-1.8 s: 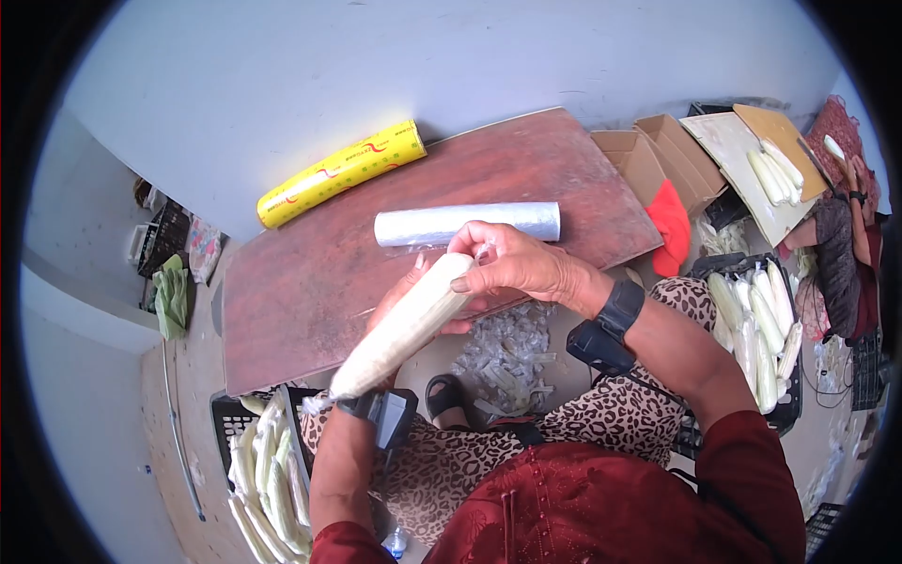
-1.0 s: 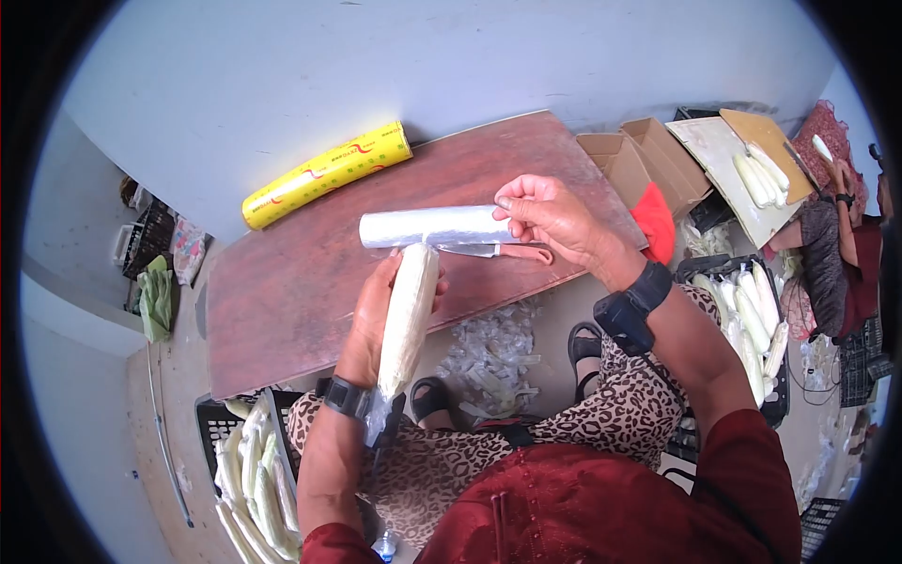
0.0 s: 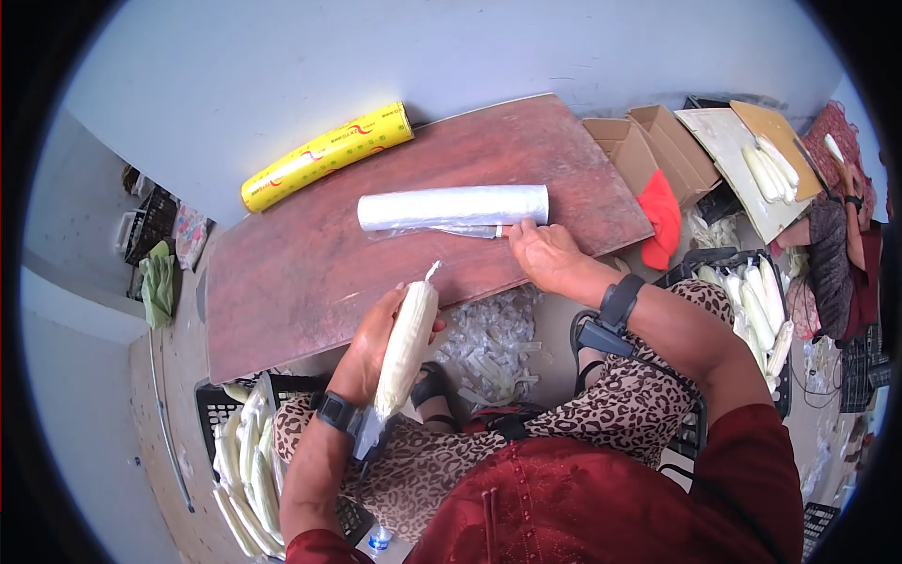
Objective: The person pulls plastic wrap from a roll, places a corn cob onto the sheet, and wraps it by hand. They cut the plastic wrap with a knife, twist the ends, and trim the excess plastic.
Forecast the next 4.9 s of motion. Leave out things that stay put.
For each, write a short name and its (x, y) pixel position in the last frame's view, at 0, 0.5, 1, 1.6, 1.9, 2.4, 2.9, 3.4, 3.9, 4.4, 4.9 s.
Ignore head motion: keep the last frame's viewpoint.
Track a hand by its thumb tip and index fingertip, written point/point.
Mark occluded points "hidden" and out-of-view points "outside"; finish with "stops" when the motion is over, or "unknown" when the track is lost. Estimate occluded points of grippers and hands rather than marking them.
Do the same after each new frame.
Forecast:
plastic-wrapped corn cob: (406, 347) (411, 352) (417, 354) (419, 355) (421, 355) (422, 355) (427, 357) (432, 357) (430, 362) stops
small knife with pink handle: (493, 231) (496, 237) (494, 242) (495, 237) (496, 252) (492, 277) (478, 277) (471, 296) (457, 300) (451, 296) (448, 291)
left hand: (402, 285)/(432, 302) (404, 292)/(433, 306) (411, 293)/(434, 305) (413, 295)/(434, 306) (416, 295)/(434, 305) (416, 295)/(436, 306) (419, 295)/(430, 300) (424, 292)/(435, 298) (424, 295)/(436, 299) stops
right hand: (529, 249)/(524, 240) (529, 244)/(522, 238) (529, 247)/(524, 236) (530, 247)/(518, 237) (534, 263)/(518, 253) (529, 286)/(518, 278) (505, 290)/(502, 280) (503, 315)/(488, 296) (501, 331)/(466, 296) (489, 322)/(457, 288) (485, 314)/(452, 285)

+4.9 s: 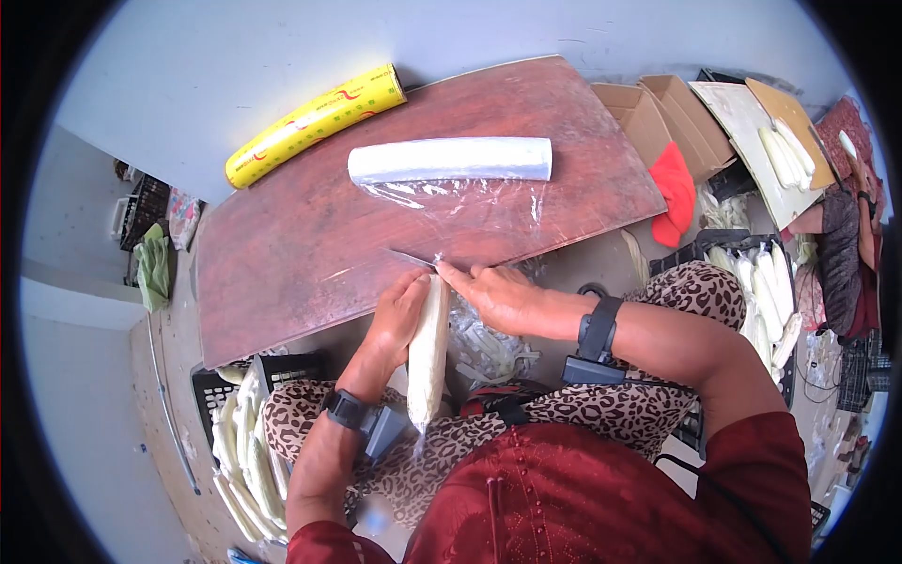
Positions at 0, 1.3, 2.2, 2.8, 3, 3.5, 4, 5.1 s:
plastic-wrapped corn cob: (427, 351) (443, 357) (445, 358) (448, 358) (446, 357) (438, 361) (441, 363) (443, 374)
small knife with pink handle: (443, 268) (454, 268) (460, 276) (465, 277) (457, 273) (476, 280) (475, 285) (448, 274)
left hand: (421, 278)/(432, 273) (443, 291)/(446, 281) (443, 291)/(445, 281) (443, 289)/(446, 282) (444, 289)/(450, 282) (442, 294)/(448, 285) (444, 296)/(449, 286) (446, 311)/(448, 304)
right hand: (484, 294)/(447, 262) (497, 295)/(454, 262) (509, 311)/(465, 274) (518, 315)/(468, 273) (509, 305)/(462, 268) (526, 311)/(486, 276) (523, 318)/(481, 279) (493, 308)/(444, 271)

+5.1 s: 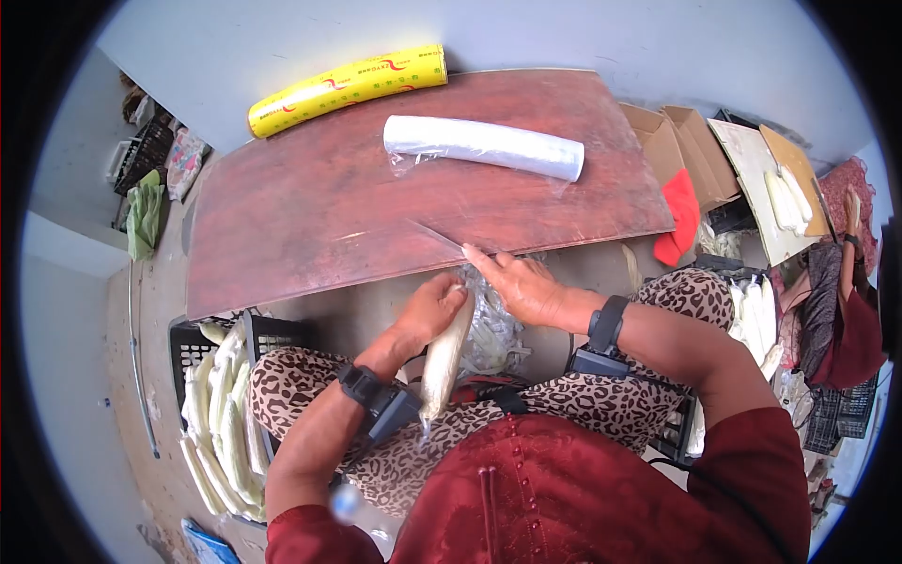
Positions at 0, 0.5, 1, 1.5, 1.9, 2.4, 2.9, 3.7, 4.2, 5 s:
plastic-wrapped corn cob: (447, 352) (451, 358) (453, 323) (456, 275) (465, 277) (488, 288) (453, 285) (439, 314) (438, 320) (429, 318)
small knife with pink handle: (469, 251) (501, 238) (496, 242) (489, 251) (484, 256) (484, 252) (516, 214) (497, 256) (494, 257) (480, 255)
left hand: (460, 289)/(460, 283) (481, 308)/(478, 292) (456, 271)/(454, 253) (418, 231)/(414, 213) (407, 223)/(418, 219) (471, 314)/(468, 254) (459, 319)/(432, 298) (457, 329)/(430, 303) (455, 319)/(442, 307) (433, 292)/(434, 291)
right hand: (507, 291)/(467, 247) (521, 261)/(502, 228) (513, 268)/(511, 248) (494, 268)/(487, 284) (492, 290)/(475, 285) (504, 264)/(483, 283) (520, 228)/(517, 243) (506, 273)/(510, 262) (510, 279)/(519, 273) (511, 285)/(509, 273)

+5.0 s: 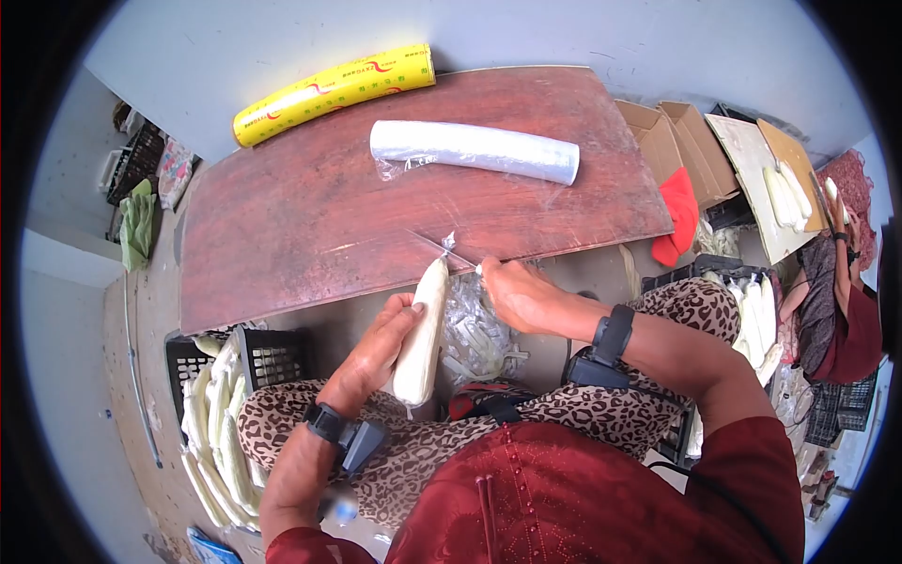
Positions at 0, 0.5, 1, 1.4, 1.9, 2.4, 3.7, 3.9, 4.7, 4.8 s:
plastic-wrapped corn cob: (421, 333) (421, 335) (414, 335) (418, 342) (417, 347) (418, 351) (418, 357) (419, 358) (434, 358) (434, 355)
small knife with pink handle: (472, 265) (472, 266) (470, 264) (493, 275) (493, 275) (473, 269) (476, 267) (501, 281) (490, 278) (487, 274)
left hand: (424, 307)/(426, 304) (426, 310)/(431, 304) (435, 301)/(431, 299) (433, 306)/(435, 291) (441, 312)/(445, 264) (445, 314)/(447, 264) (445, 331)/(447, 276) (440, 332)/(448, 278) (453, 323)/(447, 269) (450, 318)/(444, 267)
right hand: (504, 296)/(502, 284) (503, 294)/(500, 282) (491, 286)/(500, 279) (526, 305)/(524, 290) (522, 306)/(521, 291) (498, 291)/(506, 282) (505, 294)/(507, 279) (518, 299)/(531, 292) (504, 297)/(517, 290) (500, 293)/(514, 288)

